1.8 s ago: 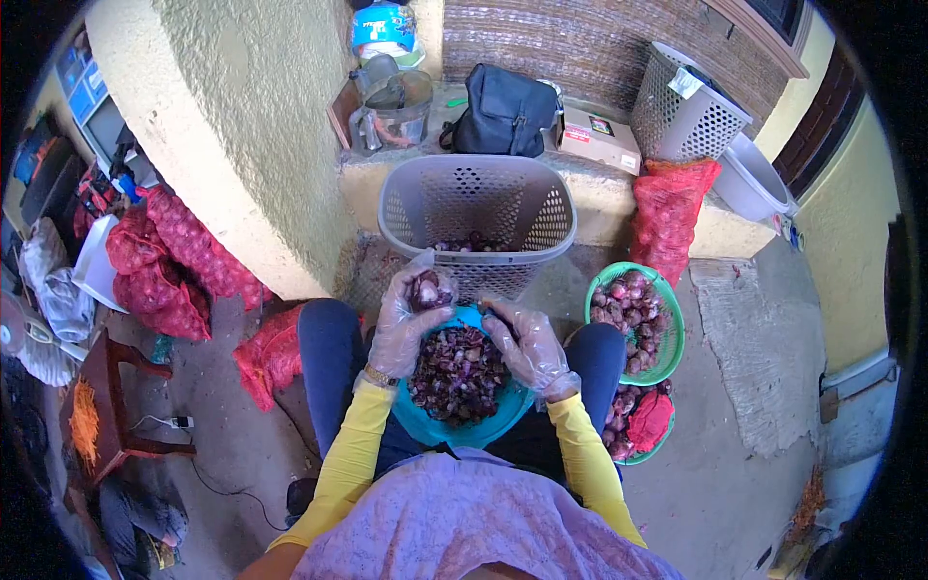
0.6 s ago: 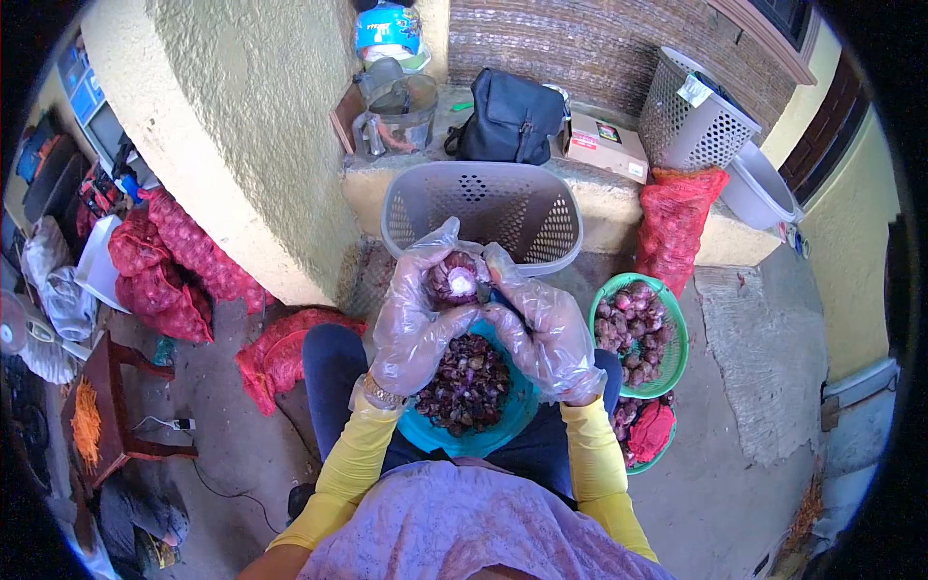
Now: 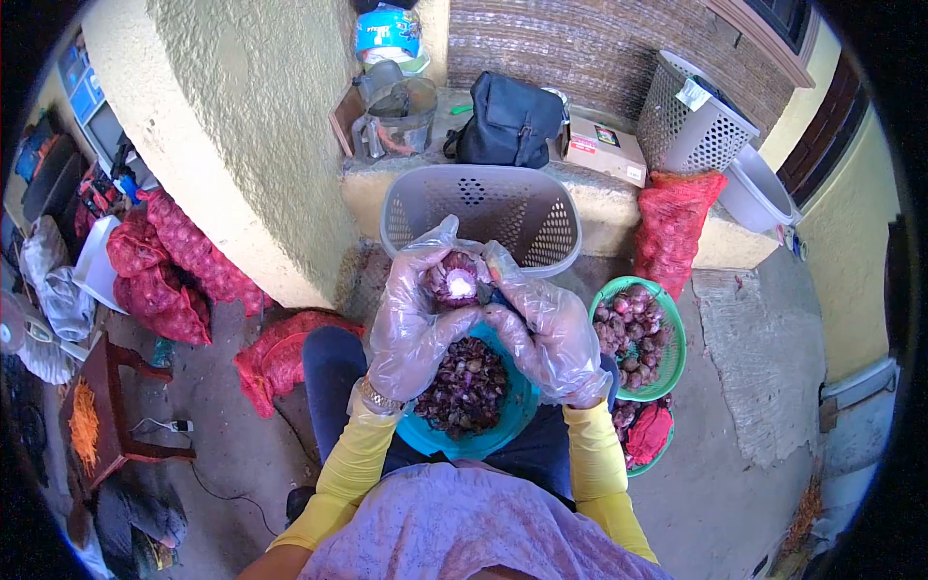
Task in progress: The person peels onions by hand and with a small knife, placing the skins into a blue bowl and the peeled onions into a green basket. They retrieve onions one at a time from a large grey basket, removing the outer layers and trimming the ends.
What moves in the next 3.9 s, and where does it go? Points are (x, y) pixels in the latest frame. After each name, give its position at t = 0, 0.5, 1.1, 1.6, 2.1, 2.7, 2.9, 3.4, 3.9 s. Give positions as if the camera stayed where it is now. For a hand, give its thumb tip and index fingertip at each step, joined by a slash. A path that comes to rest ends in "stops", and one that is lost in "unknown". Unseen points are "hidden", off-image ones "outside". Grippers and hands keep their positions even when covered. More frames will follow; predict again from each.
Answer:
right hand: (489, 322)/(493, 265) (487, 321)/(489, 263) (486, 319)/(488, 264) (489, 304)/(489, 256) (494, 312)/(491, 263) (500, 304)/(494, 258) stops

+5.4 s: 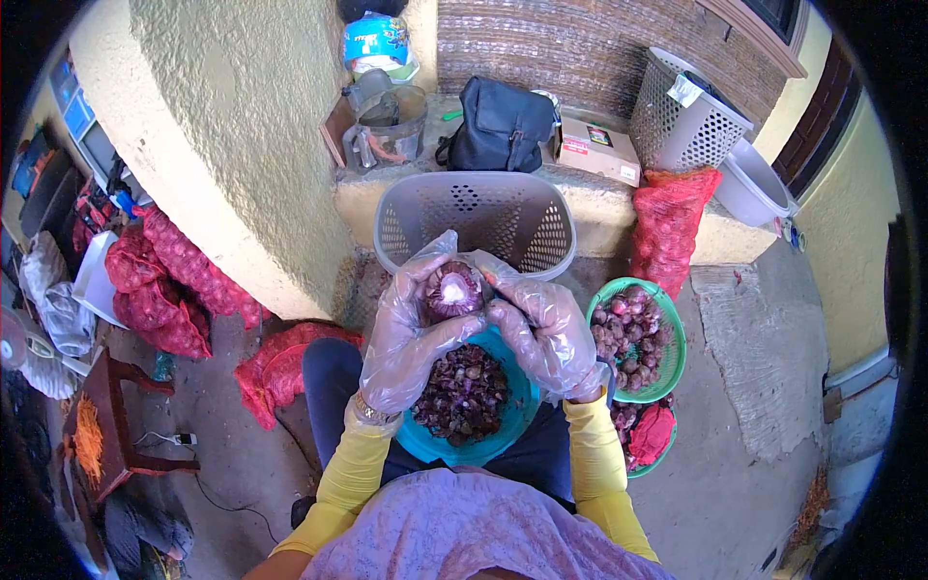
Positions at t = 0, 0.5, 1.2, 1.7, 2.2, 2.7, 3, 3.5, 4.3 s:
red onion: (454, 291) (450, 290) (452, 292) (452, 291) (455, 288) (459, 287) (452, 285) (453, 284) (453, 326)
small blue-handled knife: (487, 294) (487, 302) (487, 298) (490, 304) (492, 302) (488, 297) (480, 293) (487, 304) (497, 321)
left hand: (479, 324)/(451, 250) (474, 326)/(447, 253) (477, 326)/(453, 254) (474, 326)/(452, 255) (466, 317)/(457, 253) (465, 311)/(457, 256) (457, 306)/(446, 255) (442, 292)/(440, 249) (414, 287)/(475, 308)
right hand: (490, 315)/(483, 268) (490, 323)/(484, 278) (492, 318)/(482, 274) (493, 324)/(483, 278) (498, 326)/(491, 273) (492, 321)/(485, 269) (482, 316)/(484, 257) (519, 283)/(496, 262) (474, 364)/(476, 297)

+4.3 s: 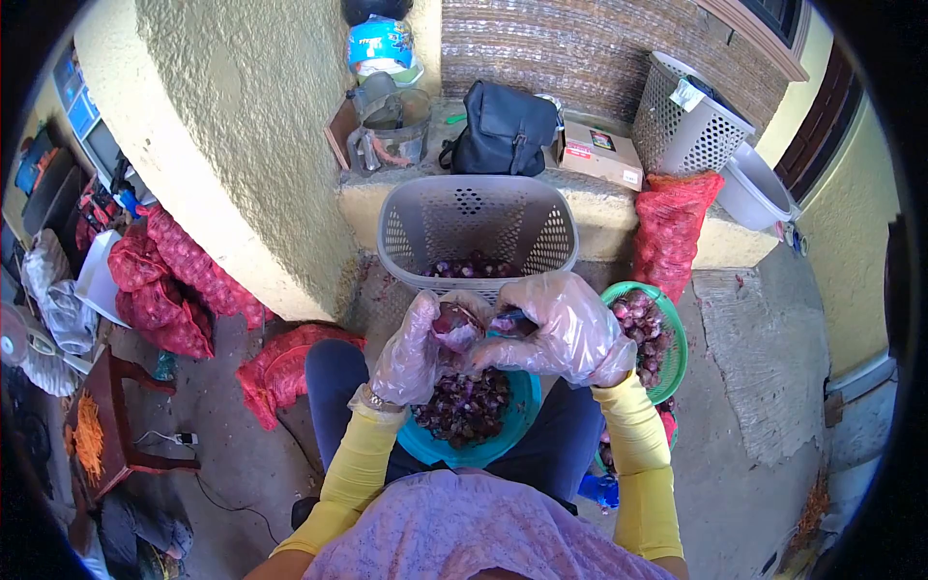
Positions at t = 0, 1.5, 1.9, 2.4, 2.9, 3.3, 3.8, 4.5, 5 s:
small blue-handled knife: (500, 323) (504, 331) (498, 344) (500, 329) (501, 342) (507, 335) stops
left hand: (418, 288)/(478, 310) (452, 296)/(484, 323) (441, 289)/(474, 311) (473, 304)/(481, 311) (449, 300)/(464, 299) (447, 296)/(479, 314) (459, 304)/(485, 322) (466, 305)/(488, 327) (457, 298)/(482, 318)
right hand: (477, 365)/(480, 299) (477, 363)/(494, 327) (477, 370)/(504, 343) (481, 358)/(504, 323) (482, 366)/(521, 341) (481, 371)/(498, 325) (480, 371)/(498, 338) (483, 369)/(501, 343) (482, 375)/(495, 337)

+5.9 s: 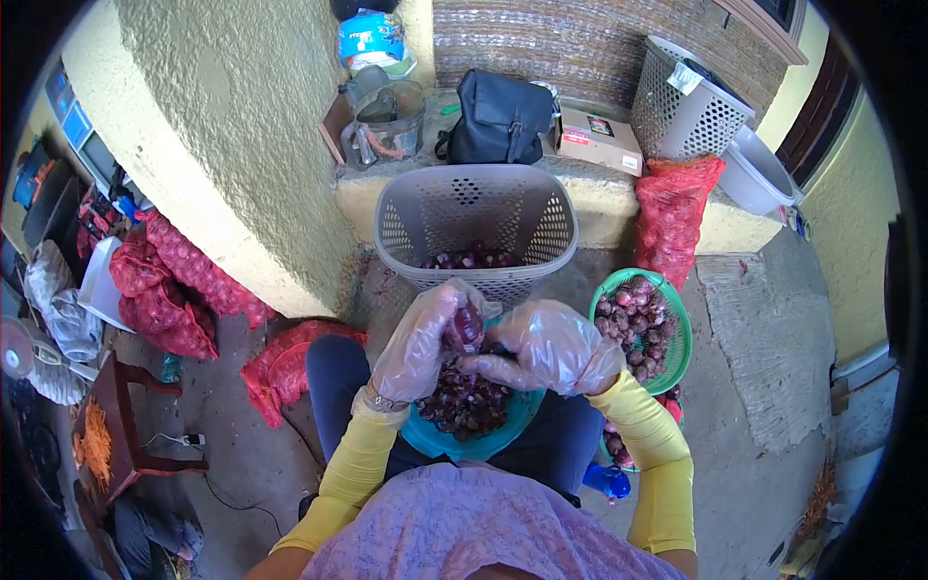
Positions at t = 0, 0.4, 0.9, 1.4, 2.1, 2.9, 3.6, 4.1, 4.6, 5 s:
red onion: (464, 328) (466, 325) (469, 317) (452, 308) (470, 313) (470, 304) stops
small blue-handled knife: (493, 349) (502, 330) (499, 328) (509, 336) (505, 321) (502, 317) (503, 321) (509, 330) (509, 324) (511, 334)
left hand: (444, 290)/(477, 313) (439, 278)/(481, 304) (450, 294)/(474, 317) (415, 273)/(462, 290) (442, 284)/(481, 288) (439, 288)/(468, 270) (438, 291)/(464, 272) (441, 294)/(463, 272) (447, 298)/(470, 273) (445, 289)/(463, 267)
right hand: (470, 376)/(497, 349) (474, 367)/(476, 312) (473, 357)/(475, 291) (480, 368)/(516, 342) (474, 358)/(475, 307) (474, 349)/(483, 274) (478, 349)/(486, 288) (481, 358)/(497, 316) (485, 349)/(495, 311) (487, 358)/(514, 330)

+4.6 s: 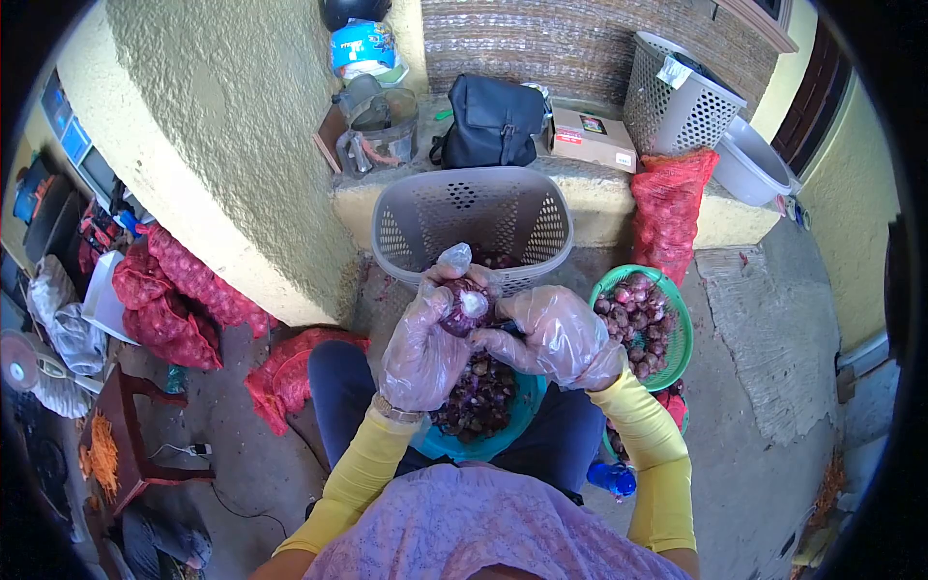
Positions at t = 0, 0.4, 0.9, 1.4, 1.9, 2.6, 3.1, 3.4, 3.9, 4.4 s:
left hand: (436, 298)/(458, 272) (434, 289)/(453, 268) (434, 291)/(456, 268) (434, 289)/(455, 266) (435, 294)/(457, 271) (434, 280)/(458, 262) (424, 272)/(465, 259) stops
right hand: (476, 346)/(487, 310) (479, 356)/(507, 328) (474, 347)/(497, 310) (478, 359)/(506, 338) (479, 343)/(487, 299) (484, 345)/(505, 311) (481, 337)/(492, 280) (481, 336)/(487, 285) (483, 344)/(493, 306) (482, 337)/(500, 290)

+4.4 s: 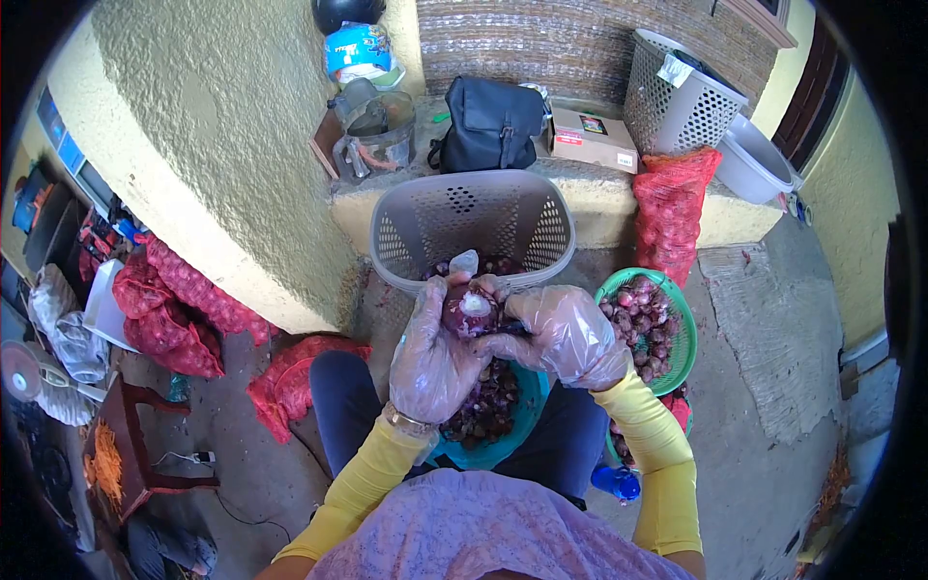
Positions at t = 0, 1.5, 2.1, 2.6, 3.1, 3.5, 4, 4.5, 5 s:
red onion: (473, 309) (454, 304) (463, 310) (454, 324) (449, 331) stops
small blue-handled knife: (506, 323) (502, 327) (500, 303) (495, 321) (487, 330) (488, 335) (491, 350) (491, 338) (489, 339)
left hand: (421, 289)/(465, 272) (420, 291)/(451, 267) (421, 297)/(463, 275) (426, 304)/(449, 284) (433, 319)/(444, 280) (442, 323)/(443, 274) stops
right hand: (482, 355)/(500, 305) (492, 345)/(489, 323) (473, 346)/(483, 296) (467, 358)/(465, 293) (462, 364)/(465, 308) (462, 372)/(480, 336) (461, 379)/(483, 352) (464, 370)/(485, 339) (467, 364)/(496, 355)

